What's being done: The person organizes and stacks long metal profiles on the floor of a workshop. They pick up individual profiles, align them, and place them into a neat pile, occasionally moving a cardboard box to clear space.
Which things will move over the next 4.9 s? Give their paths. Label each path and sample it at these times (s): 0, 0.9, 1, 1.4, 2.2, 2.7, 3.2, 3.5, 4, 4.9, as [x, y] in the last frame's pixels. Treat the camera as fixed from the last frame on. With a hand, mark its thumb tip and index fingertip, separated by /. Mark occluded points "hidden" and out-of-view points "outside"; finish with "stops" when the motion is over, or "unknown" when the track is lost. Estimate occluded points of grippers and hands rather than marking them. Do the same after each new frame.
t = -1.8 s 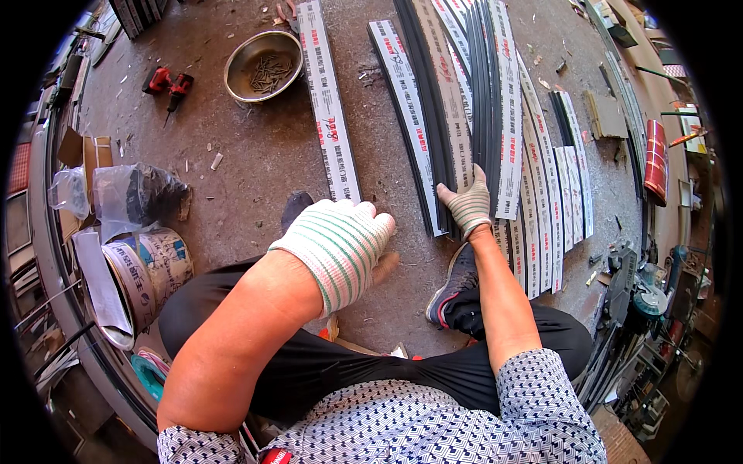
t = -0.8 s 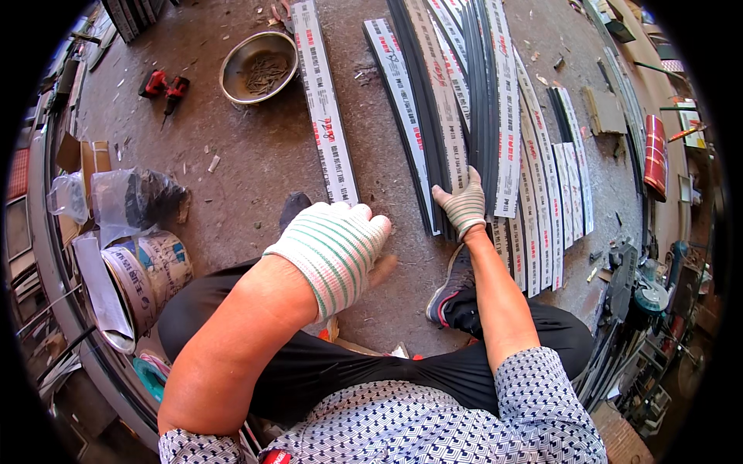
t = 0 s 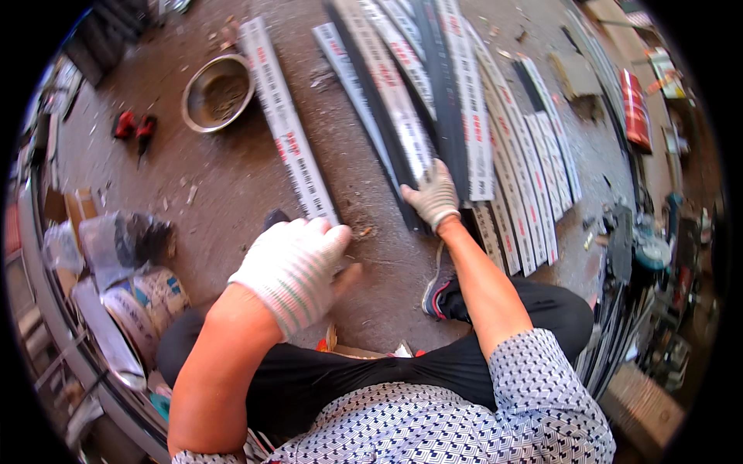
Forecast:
short dark metal profile bundle with white film and red handwriting: [384, 95] [371, 122] [371, 123] [371, 120] stops
left hand: [346, 270]/[335, 242] [322, 259]/[320, 228] [321, 257]/[319, 227] [316, 252]/[317, 222] [317, 251]/[318, 222] unknown
right hand: [399, 184]/[429, 159] [381, 197]/[408, 170] [380, 196]/[409, 169] [380, 196]/[409, 168] [379, 195]/[407, 169] [379, 195]/[407, 169] [379, 195]/[407, 169] [378, 195]/[406, 170] [379, 195]/[408, 169] [383, 196]/[412, 170]

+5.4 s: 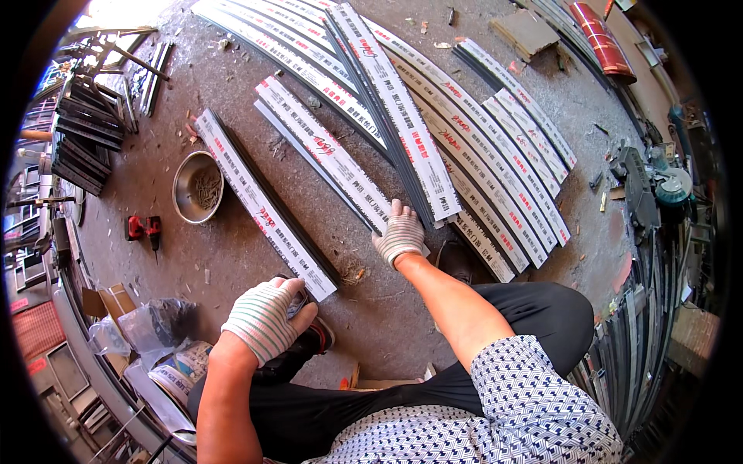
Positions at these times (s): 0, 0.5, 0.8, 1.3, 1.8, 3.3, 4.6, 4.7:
left hand: [311, 310]/[300, 288] [309, 311]/[300, 286] [310, 310]/[302, 286] [314, 308]/[303, 284] [323, 324]/[313, 293] [345, 336]/[334, 309] [339, 339]/[327, 309] [338, 339]/[327, 309]
right hand: [377, 233]/[397, 202] [377, 235]/[397, 201] [377, 235]/[395, 201] [373, 230]/[398, 195] [367, 205]/[386, 175] [417, 169]/[449, 132] [417, 181]/[453, 141] [415, 181]/[453, 142]

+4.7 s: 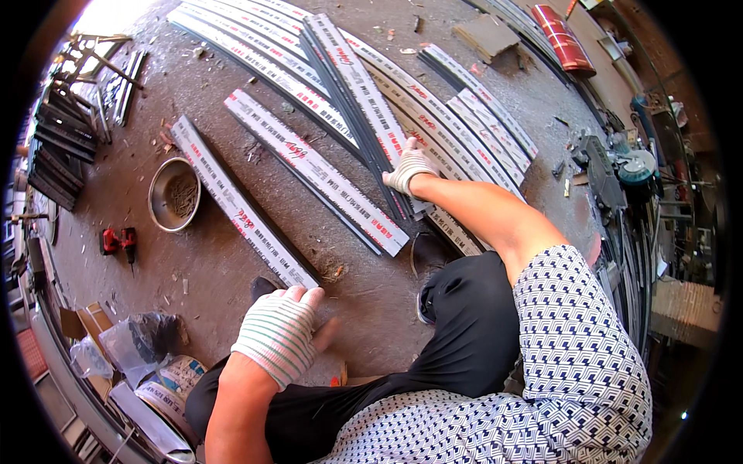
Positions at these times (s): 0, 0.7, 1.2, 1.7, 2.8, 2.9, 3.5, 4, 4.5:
short dark metal profile bundle with white film and red handwriting: [317, 169] [317, 169] [317, 169] [317, 169] [314, 161] [314, 160] [312, 155] [309, 155] [300, 148]
left hand: [330, 324]/[315, 296] [329, 323]/[317, 294] [351, 318]/[350, 282] [379, 361]/[402, 331] [352, 365]/[339, 337] [354, 366]/[340, 338] [335, 367]/[336, 348] [339, 371]/[335, 344] [343, 365]/[344, 347]
right hand: [386, 176]/[419, 139] [379, 171]/[414, 140] [385, 165]/[415, 139] [400, 152]/[422, 128] [347, 213]/[362, 169] [347, 215]/[364, 169] [354, 209]/[369, 175] [348, 204]/[361, 180] [345, 200]/[360, 171]

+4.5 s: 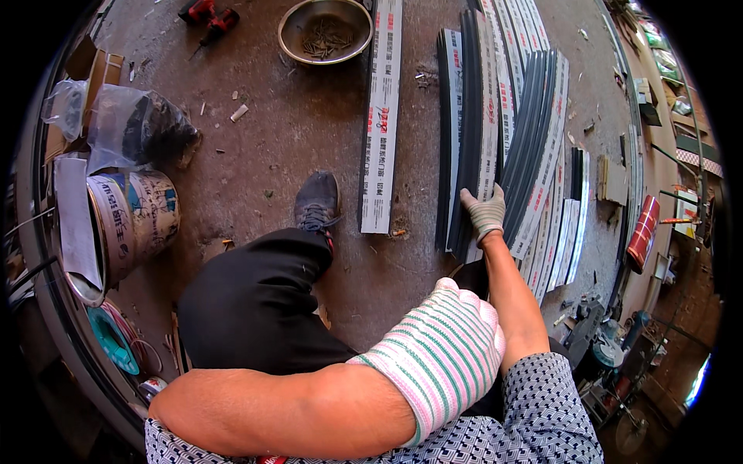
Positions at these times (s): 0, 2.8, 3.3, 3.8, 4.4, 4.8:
short dark metal profile bundle with white film and red handwriting: [481, 123] [486, 121] [486, 120] [480, 123] [466, 136] [455, 135]
right hand: [463, 190]/[488, 181] [466, 188]/[491, 180] [467, 187]/[491, 181] [464, 193]/[492, 184] [465, 178]/[476, 185] [455, 176]/[457, 186]

